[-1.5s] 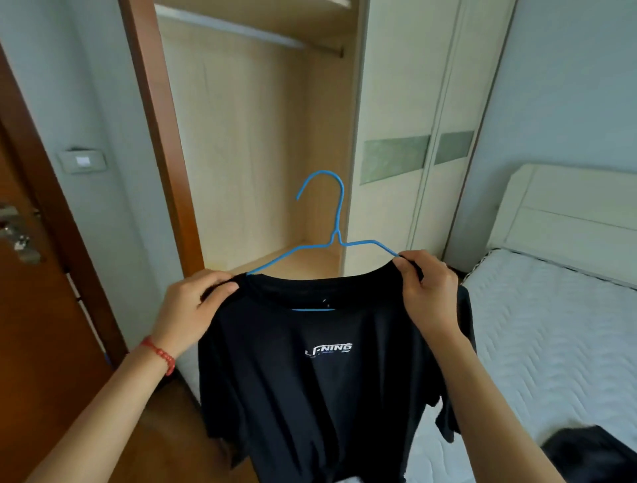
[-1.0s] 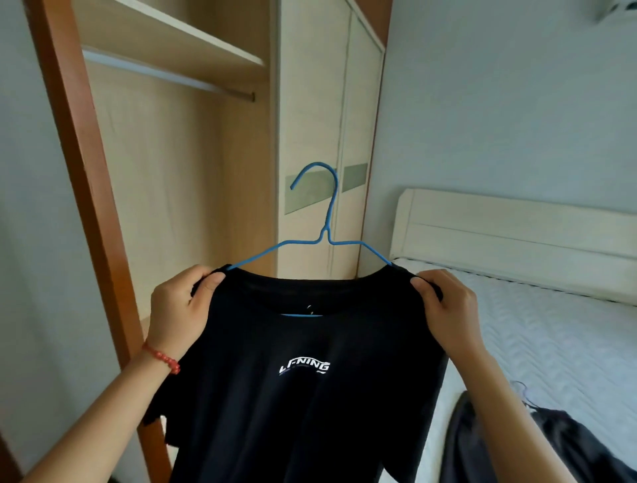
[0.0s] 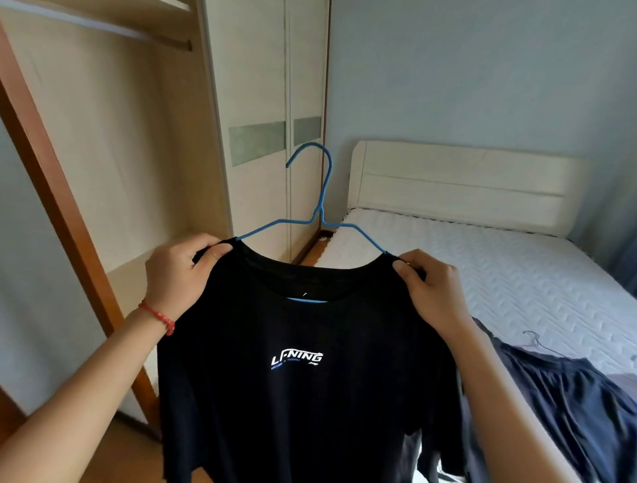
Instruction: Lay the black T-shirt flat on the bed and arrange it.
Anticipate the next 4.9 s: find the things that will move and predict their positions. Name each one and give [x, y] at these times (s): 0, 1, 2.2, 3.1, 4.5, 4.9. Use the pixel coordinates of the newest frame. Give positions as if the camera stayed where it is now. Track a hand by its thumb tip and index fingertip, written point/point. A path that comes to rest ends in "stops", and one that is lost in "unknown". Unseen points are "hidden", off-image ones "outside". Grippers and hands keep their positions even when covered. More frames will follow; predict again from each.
black T-shirt on a blue hanger: [299, 383] [318, 290] [338, 333] [339, 331] [338, 335] [340, 337]
left hand: [232, 241]/[225, 245] [291, 246]/[296, 245] [339, 290]/[335, 278] [355, 335]/[355, 328] stops
right hand: [396, 261]/[391, 265] [371, 258]/[370, 259] [381, 297]/[383, 295] [412, 321]/[411, 324] [406, 320]/[410, 325] [376, 337]/[384, 333]

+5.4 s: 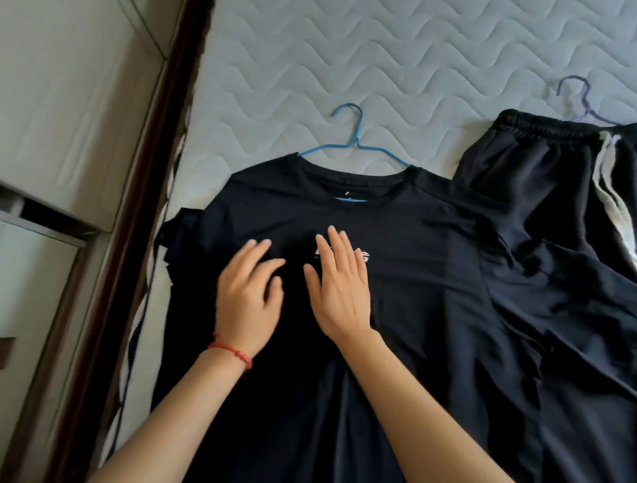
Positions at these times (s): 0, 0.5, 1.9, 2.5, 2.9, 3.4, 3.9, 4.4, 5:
black T-shirt on a blue hanger: [333, 329] [353, 321] [363, 323] [363, 323] [354, 326] [339, 353] [325, 362] [318, 347] [318, 347]
left hand: [273, 274]/[279, 261] [181, 237]/[190, 207] [123, 296]/[121, 298] [145, 212]/[138, 212] [254, 300]/[248, 275] [267, 368]/[259, 330] [268, 479]/[259, 425] [311, 468]/[304, 419] [363, 219]/[358, 208]
right hand: [312, 266]/[323, 243] [307, 270]/[318, 248] [308, 271]/[319, 246] [308, 272]/[318, 247] [307, 272]/[317, 246] [405, 412]/[426, 375] outside/[407, 443] [422, 476]/[422, 434] [464, 301]/[464, 275]

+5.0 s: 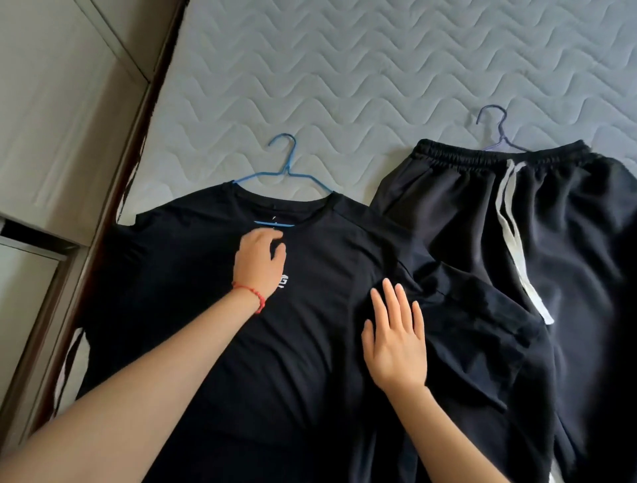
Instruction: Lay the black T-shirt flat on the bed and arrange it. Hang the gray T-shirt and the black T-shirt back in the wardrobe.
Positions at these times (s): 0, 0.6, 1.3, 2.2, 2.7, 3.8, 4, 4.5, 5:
black T-shirt on a blue hanger: [264, 349] [252, 341] [252, 360] hidden hidden hidden hidden hidden outside
left hand: [280, 243]/[280, 232] [266, 181]/[266, 176] [192, 132]/[206, 131] unknown
right hand: [370, 319]/[377, 293] [368, 318]/[375, 290] [400, 297]/[407, 249] unknown

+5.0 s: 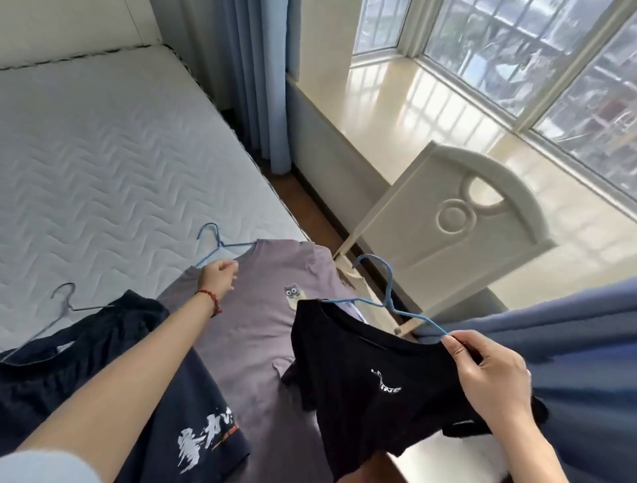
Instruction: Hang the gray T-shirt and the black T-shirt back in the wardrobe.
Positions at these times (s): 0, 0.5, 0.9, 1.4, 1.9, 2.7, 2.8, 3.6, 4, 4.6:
black T-shirt on a blue hanger: [383, 393] [348, 324] [337, 310] [348, 317] [403, 382] outside hidden hidden hidden hidden
gray T-shirt on a blue hanger: [259, 354] [259, 354] [257, 322] [262, 319] [277, 337] hidden hidden hidden hidden hidden
left hand: [235, 263]/[238, 263] [243, 254]/[246, 256] [242, 237]/[247, 239] [245, 234]/[253, 232] [264, 247]/[278, 244] [517, 327]/[573, 363] [579, 374]/outside unknown
right hand: [444, 337]/[441, 337] [389, 288]/[389, 288] [378, 277]/[378, 285] [396, 285]/[393, 291] [473, 357]/[480, 345] unknown

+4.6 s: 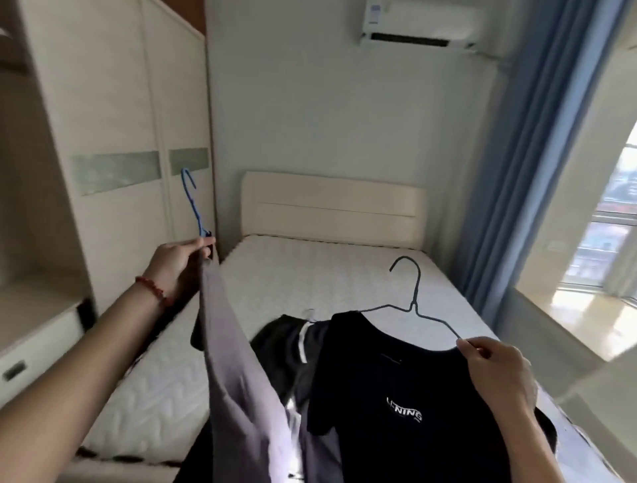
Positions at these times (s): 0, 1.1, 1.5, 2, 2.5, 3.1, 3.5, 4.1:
black T-shirt on a blue hanger: [413, 418] [101, 363] [66, 314] [69, 271] [72, 240] [57, 184] [33, 160] [12, 134]
gray T-shirt on a blue hanger: [239, 388] outside outside outside outside outside outside outside
left hand: [205, 240]/[221, 244] outside outside outside outside outside outside outside
right hand: [459, 336]/[456, 339] [69, 275]/[71, 286] [46, 233]/[43, 239] [35, 208]/[33, 214] [41, 186]/[35, 190] [34, 140]/[34, 146] [13, 111]/[14, 117] outside

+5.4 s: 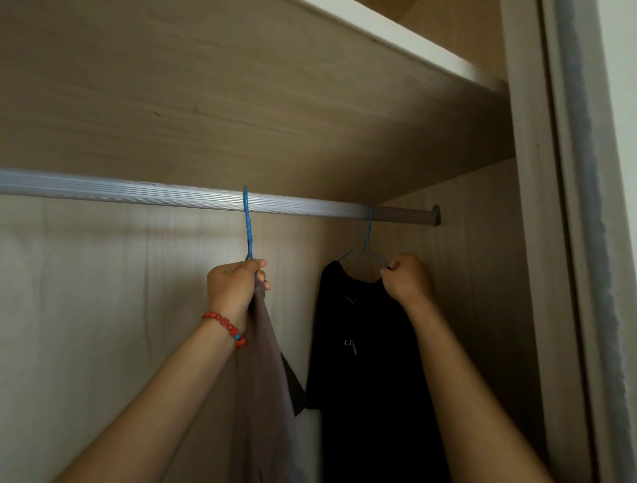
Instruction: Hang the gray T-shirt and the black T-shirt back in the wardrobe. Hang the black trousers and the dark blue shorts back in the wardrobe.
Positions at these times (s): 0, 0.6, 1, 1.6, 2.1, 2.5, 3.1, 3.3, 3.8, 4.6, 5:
black T-shirt on a blue hanger: [370, 383] [380, 405] [416, 438] [416, 438] hidden hidden hidden hidden hidden hidden hidden
gray T-shirt on a blue hanger: [265, 388] [251, 408] [264, 457] [264, 457] hidden hidden hidden hidden hidden hidden hidden
left hand: [263, 261]/[269, 264] [256, 260]/[263, 269] [228, 290]/[234, 289] unknown
right hand: [385, 272]/[390, 281] [396, 274]/[393, 282] [359, 269]/[345, 267] outside unknown

